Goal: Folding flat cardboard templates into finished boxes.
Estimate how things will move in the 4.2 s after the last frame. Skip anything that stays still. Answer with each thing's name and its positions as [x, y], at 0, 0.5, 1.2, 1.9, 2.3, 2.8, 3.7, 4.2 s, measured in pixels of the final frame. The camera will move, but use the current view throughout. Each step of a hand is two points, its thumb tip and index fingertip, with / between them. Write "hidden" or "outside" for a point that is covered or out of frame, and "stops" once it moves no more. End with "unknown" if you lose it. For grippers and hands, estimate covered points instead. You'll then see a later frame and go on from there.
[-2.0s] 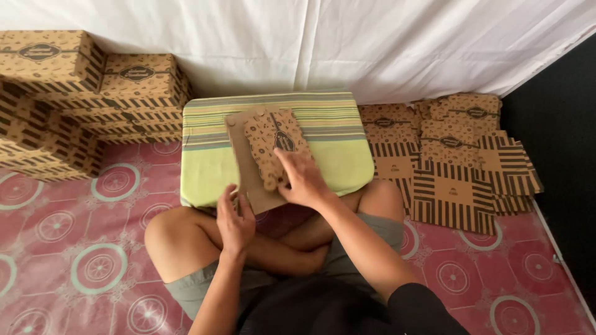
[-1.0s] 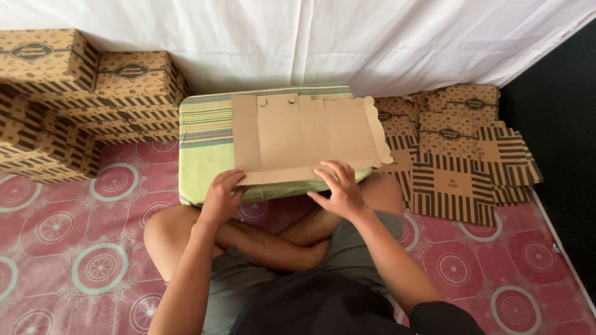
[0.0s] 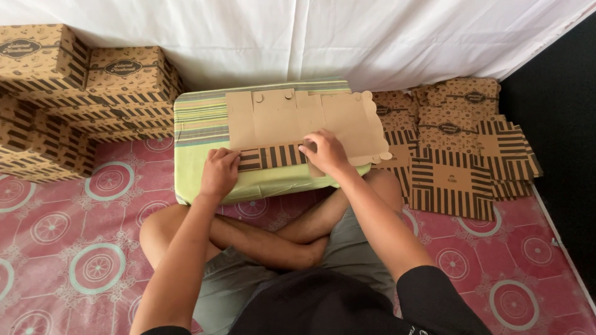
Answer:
left hand: [240, 159]/[240, 154] [237, 158]/[236, 154] [238, 155]/[235, 149] [232, 154]/[225, 147] stops
right hand: [302, 150]/[305, 140] [272, 179]/[304, 149] [221, 198]/[253, 153] [265, 175]/[301, 141] [222, 200]/[259, 153] [198, 244]/[204, 192] [205, 204]/[241, 152] [224, 210]/[240, 156]

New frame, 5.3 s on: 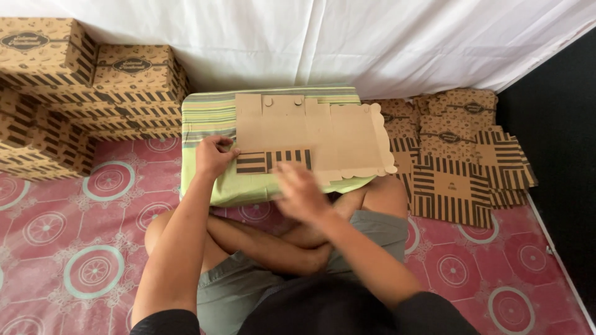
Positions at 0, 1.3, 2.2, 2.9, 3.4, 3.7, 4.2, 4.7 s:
left hand: [238, 153]/[231, 143] [264, 168]/[247, 144] stops
right hand: [274, 193]/[272, 170] [291, 166]/[317, 139] [286, 160]/[321, 130] [263, 237]/[247, 202] [282, 164]/[316, 134] [258, 186]/[293, 146] [244, 258]/[236, 213] [278, 166]/[314, 136]

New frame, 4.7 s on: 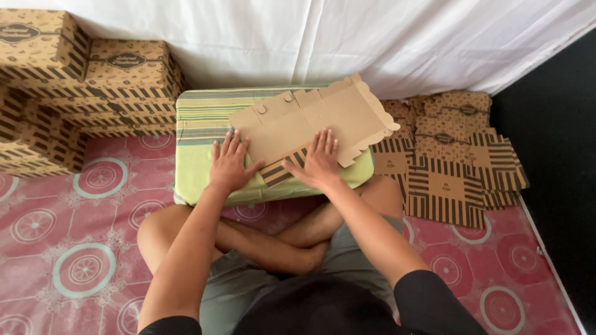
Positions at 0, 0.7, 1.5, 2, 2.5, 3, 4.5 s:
brown printed cardboard box template: [311, 128] [312, 129] [278, 129] [273, 128] [270, 128] stops
left hand: [265, 163]/[247, 140] [259, 160]/[252, 147] [203, 153]/[185, 137] [264, 161]/[256, 144] [261, 155]/[246, 135] stops
right hand: [281, 162]/[317, 133] [236, 248]/[240, 212] [306, 179]/[310, 168] [290, 164]/[293, 154] [264, 193]/[281, 157] [249, 212]/[272, 157] [256, 203]/[276, 143]

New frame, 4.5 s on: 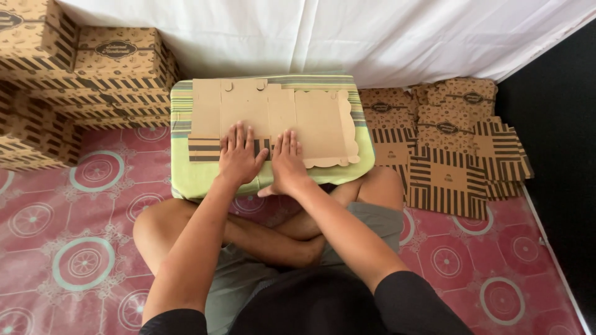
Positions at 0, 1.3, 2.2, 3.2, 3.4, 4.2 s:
right hand: [261, 197]/[280, 136] [266, 209]/[276, 147] [270, 208]/[275, 149] [270, 214]/[273, 156] [280, 211]/[298, 172] [292, 184]/[321, 146]

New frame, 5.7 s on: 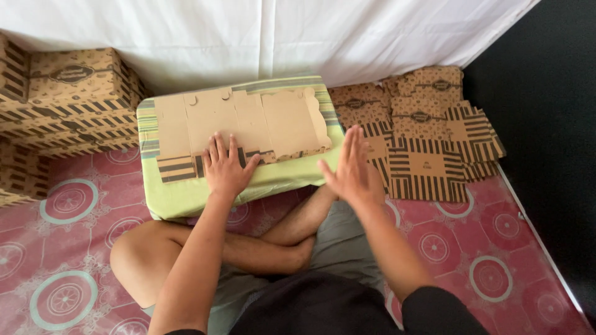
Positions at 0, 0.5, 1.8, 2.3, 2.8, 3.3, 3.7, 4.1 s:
right hand: [320, 155]/[349, 127] [264, 196]/[274, 150] [257, 187]/[271, 143] [274, 180]/[291, 139] [293, 172]/[310, 135] [278, 181]/[297, 131] [255, 190]/[269, 145] [280, 180]/[298, 139]

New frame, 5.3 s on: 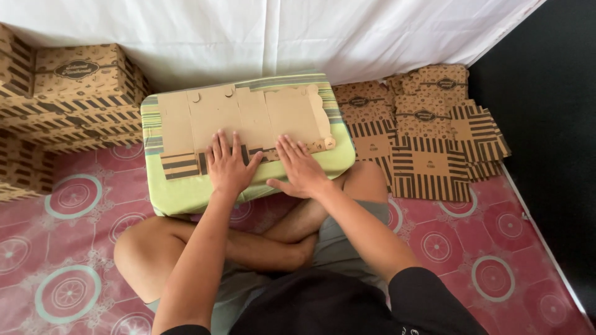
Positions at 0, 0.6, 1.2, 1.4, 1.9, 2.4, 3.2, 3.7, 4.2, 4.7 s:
brown printed cardboard box template: [244, 127] [243, 127] [244, 128] [245, 127] [243, 128] [245, 127] [243, 128] [245, 126] [252, 129] [273, 152]
left hand: [263, 154]/[235, 135] [263, 154]/[234, 135] [263, 154]/[234, 135] [263, 153]/[235, 135] [263, 153]/[235, 135] [263, 154]/[235, 135] [263, 155]/[235, 135] [186, 172]/[143, 158] [219, 196]/[206, 197] [222, 200]/[195, 186]
right hand: [264, 184]/[277, 142] [304, 164]/[322, 133] [259, 187]/[273, 145] [269, 180]/[286, 139] [305, 164]/[326, 134] [256, 187]/[271, 144] [300, 168]/[319, 135] [344, 158]/[367, 138] [350, 154]/[367, 142] [303, 219]/[297, 213]

